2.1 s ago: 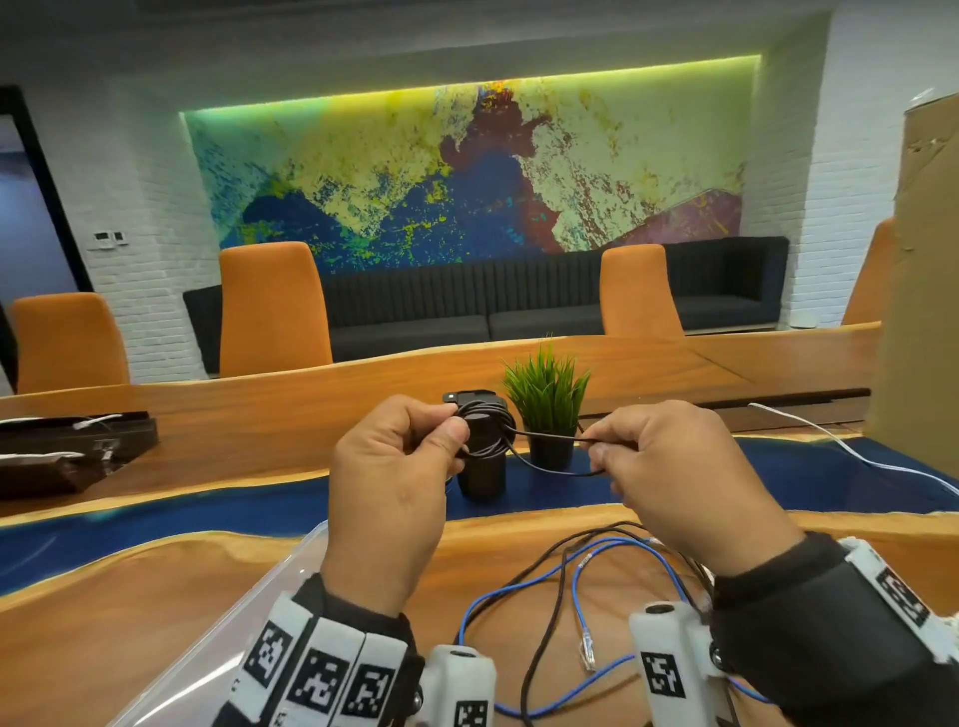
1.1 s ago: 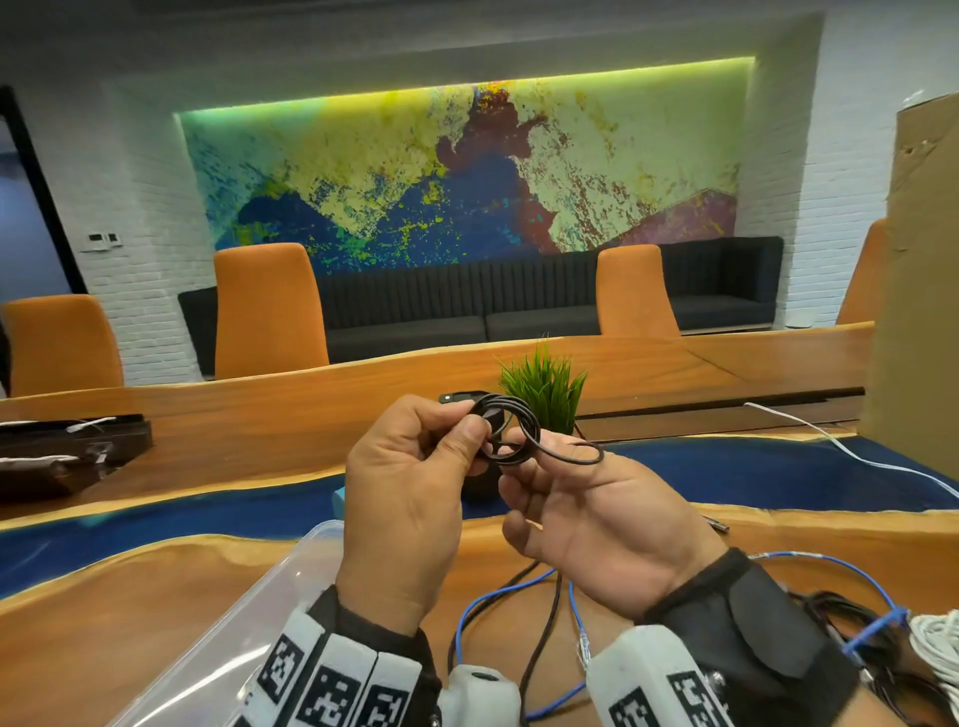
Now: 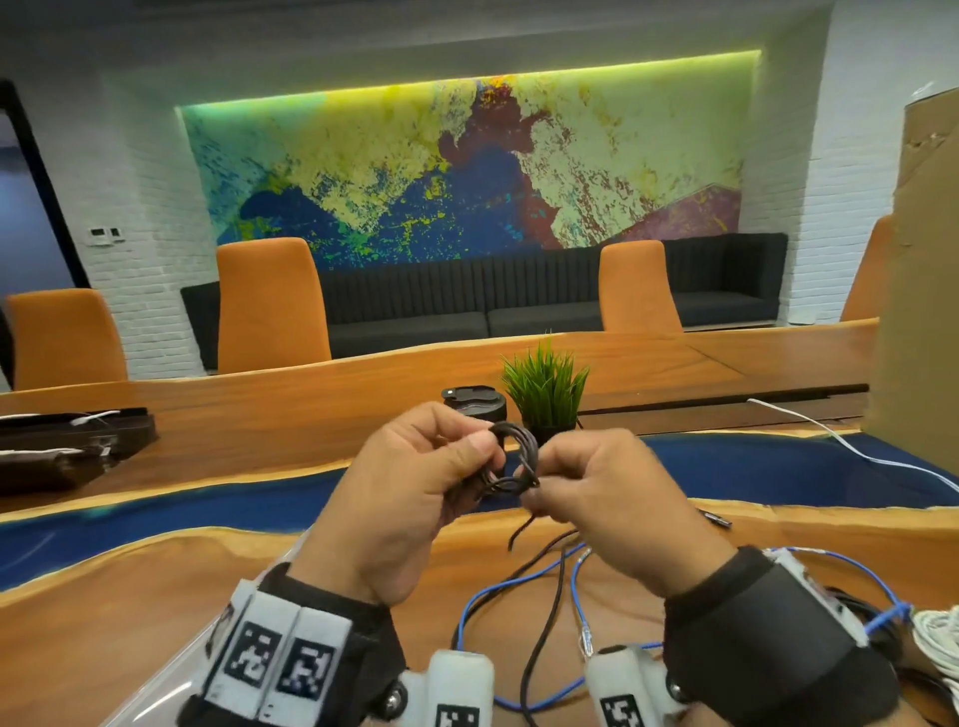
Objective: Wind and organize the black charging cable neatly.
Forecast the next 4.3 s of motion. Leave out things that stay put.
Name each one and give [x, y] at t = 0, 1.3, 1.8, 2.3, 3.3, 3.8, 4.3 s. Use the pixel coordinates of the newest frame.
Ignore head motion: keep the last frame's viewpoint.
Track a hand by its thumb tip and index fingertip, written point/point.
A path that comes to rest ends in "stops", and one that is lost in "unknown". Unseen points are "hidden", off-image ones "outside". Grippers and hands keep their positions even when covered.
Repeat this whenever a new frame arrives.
short black USB charging cable: [509, 459] [543, 495] [543, 524] [521, 488] [571, 511] [552, 496] [512, 452]
left hand: [488, 442]/[488, 437] [533, 473]/[529, 454] [534, 491]/[535, 447] [509, 464]/[518, 469] [551, 490]/[531, 473] [536, 470]/[556, 448] [505, 444]/[502, 443]
right hand: [522, 488]/[515, 490] [551, 472]/[549, 472] [541, 446]/[549, 483] [542, 482]/[537, 488] [539, 428]/[540, 460] [551, 462]/[557, 487] [514, 463]/[517, 451]

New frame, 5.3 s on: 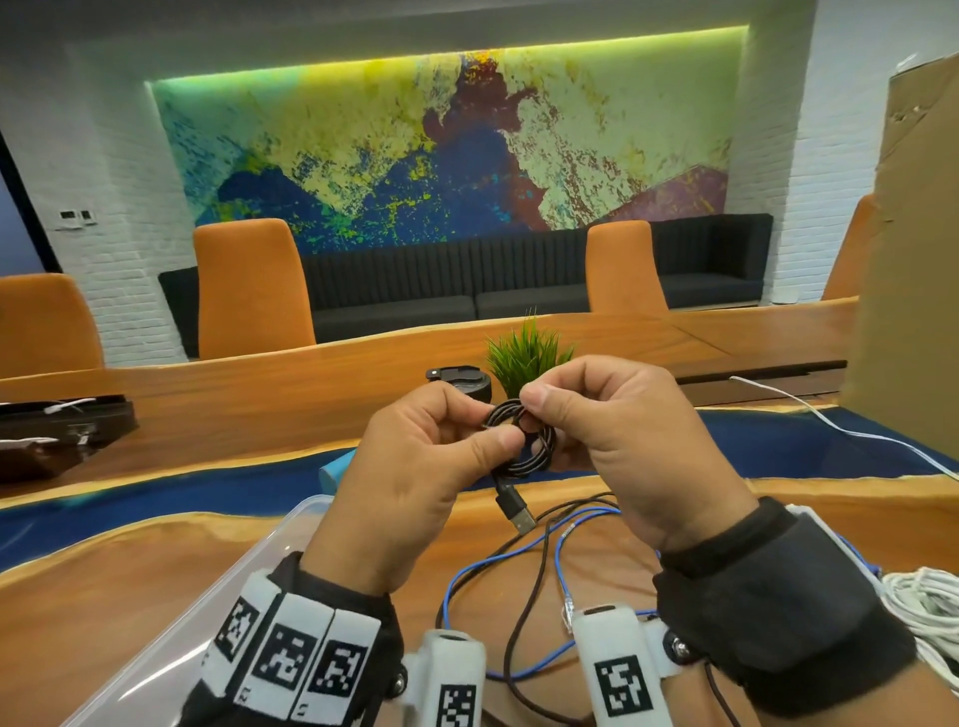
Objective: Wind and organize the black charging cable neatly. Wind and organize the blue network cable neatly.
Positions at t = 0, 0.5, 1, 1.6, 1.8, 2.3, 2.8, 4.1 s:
short black USB charging cable: [520, 438] [518, 448] [535, 477] [914, 549] outside [861, 658] stops
long black braided cable: [535, 588] [535, 588] [535, 588] [535, 588] [535, 588] [535, 588] [625, 685] [549, 544]
blue network cable: [554, 555] [554, 555] [554, 555] [554, 555] [554, 555] [554, 555] [554, 555] [590, 578]
left hand: [511, 438]/[498, 422] [506, 417]/[500, 428] [556, 438]/[539, 438] [596, 522]/[560, 465] [550, 491]/[529, 447] [521, 463]/[512, 459] [502, 452]/[496, 445] [465, 428]/[462, 468]
right hand: [528, 393]/[529, 404] [526, 410]/[514, 398] [554, 452]/[539, 446] [937, 529]/[928, 530] outside [808, 537]/[801, 540] outside [768, 585]/[783, 589]

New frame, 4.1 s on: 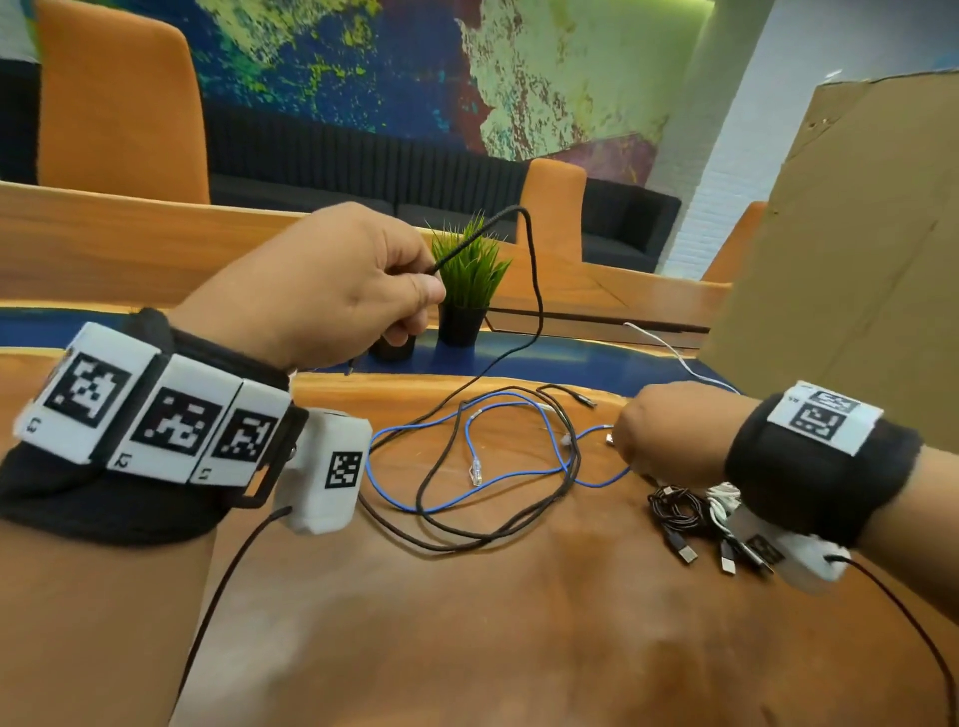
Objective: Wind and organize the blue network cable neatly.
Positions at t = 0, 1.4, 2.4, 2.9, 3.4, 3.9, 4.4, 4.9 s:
blue network cable: [494, 450] hidden hidden [690, 117] [757, 192] [517, 223] [614, 273] [604, 285]

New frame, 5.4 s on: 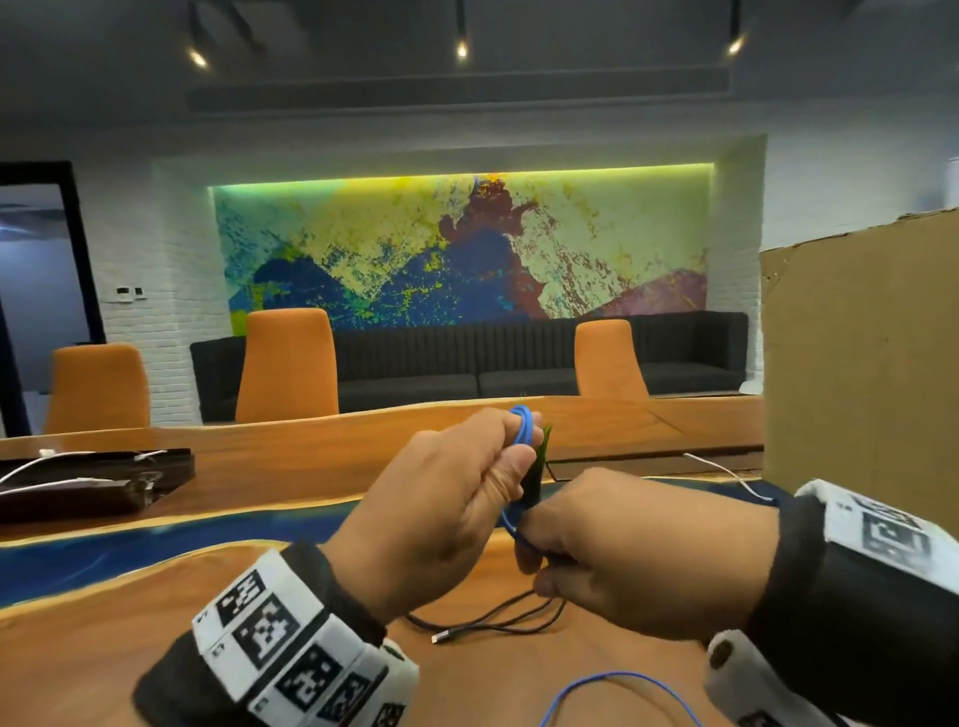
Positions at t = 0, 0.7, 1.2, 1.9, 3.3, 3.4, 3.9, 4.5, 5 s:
blue network cable: [520, 450] [504, 419] [496, 470] [465, 422] [473, 430] [460, 424] [499, 517] [511, 515] [465, 464]
left hand: [524, 448]/[532, 459] [491, 381]/[523, 418] [485, 460]/[518, 491] [450, 387]/[486, 402] [460, 404]/[480, 426] [462, 413]/[495, 435] [502, 496]/[500, 521] [501, 453]/[515, 493] [437, 418]/[447, 447]
right hand: [518, 578]/[508, 568] [532, 534]/[503, 525] [534, 445]/[531, 463] [489, 541]/[472, 533] [524, 494]/[518, 523] [486, 588]/[491, 610] [527, 463]/[518, 476] [520, 455]/[497, 475] [554, 492]/[529, 490]

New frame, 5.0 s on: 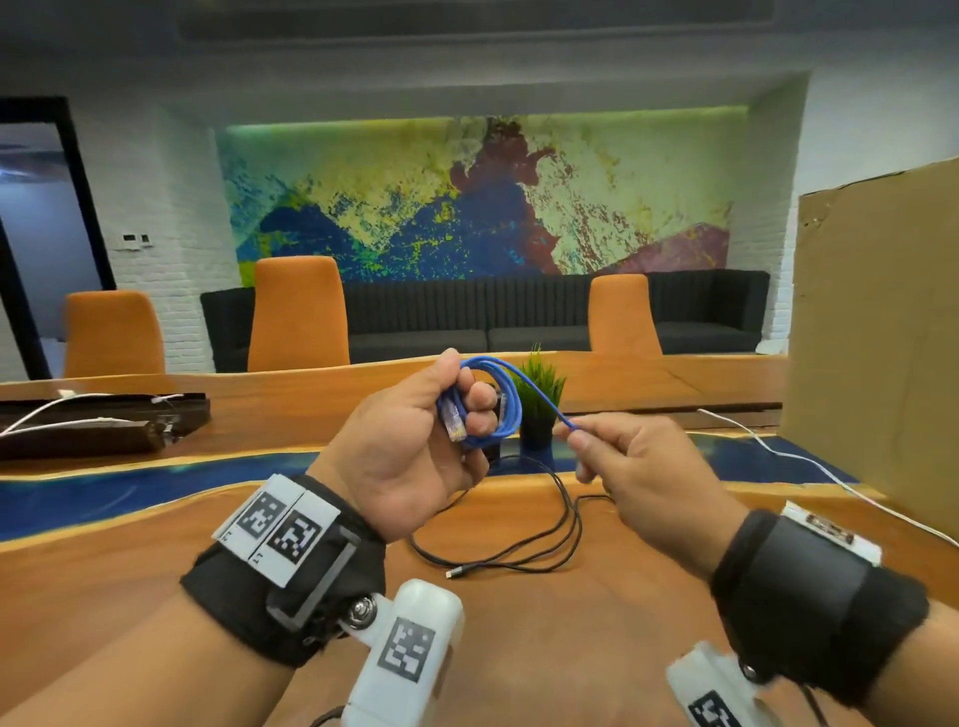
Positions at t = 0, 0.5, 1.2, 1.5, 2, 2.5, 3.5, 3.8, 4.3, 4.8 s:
blue network cable: [485, 400] [524, 401] [515, 393] [529, 414] [533, 453] [524, 415] [464, 382] [464, 380] [479, 397] [470, 377]
left hand: [457, 351]/[469, 380] [498, 356]/[530, 395] [489, 354]/[510, 371] [553, 424]/[546, 440] [522, 392]/[536, 433] [503, 391]/[516, 391] [442, 368]/[451, 363] [442, 367]/[452, 362] [462, 384]/[472, 381] [445, 369]/[454, 366]
right hand: [576, 432]/[550, 428] [503, 548]/[510, 556] [549, 499]/[533, 501] [520, 511]/[540, 536] [537, 405]/[513, 396] [537, 375]/[519, 378] [528, 380]/[517, 384] [520, 407]/[511, 412] [546, 364]/[534, 365] [518, 408]/[512, 400]

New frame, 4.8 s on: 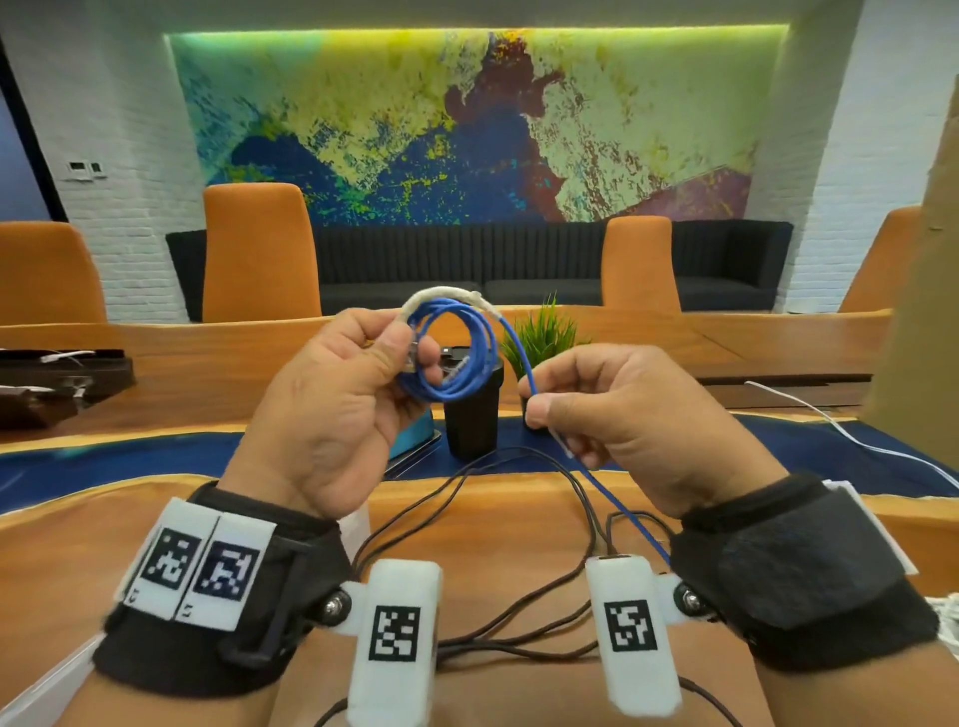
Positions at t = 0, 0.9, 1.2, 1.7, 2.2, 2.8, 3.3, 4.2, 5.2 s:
blue network cable: [450, 346] [497, 429] [582, 462] [490, 413] [499, 417] [500, 447] [537, 466] [586, 447] [547, 447]
left hand: [404, 332]/[420, 327] [468, 395]/[480, 400] [559, 430]/[572, 431] [458, 371]/[477, 378] [478, 379]/[500, 291] [498, 415]/[518, 381] [525, 444]/[571, 461] [640, 526]/[658, 531] [593, 524]/[603, 533]
right hand: [535, 403]/[525, 389] [602, 315]/[573, 320] [612, 312]/[589, 313] [518, 365]/[513, 375] [521, 387]/[527, 387] [519, 409]/[498, 364] [775, 281]/[664, 283] [760, 330]/[663, 317] [794, 202]/[651, 218]

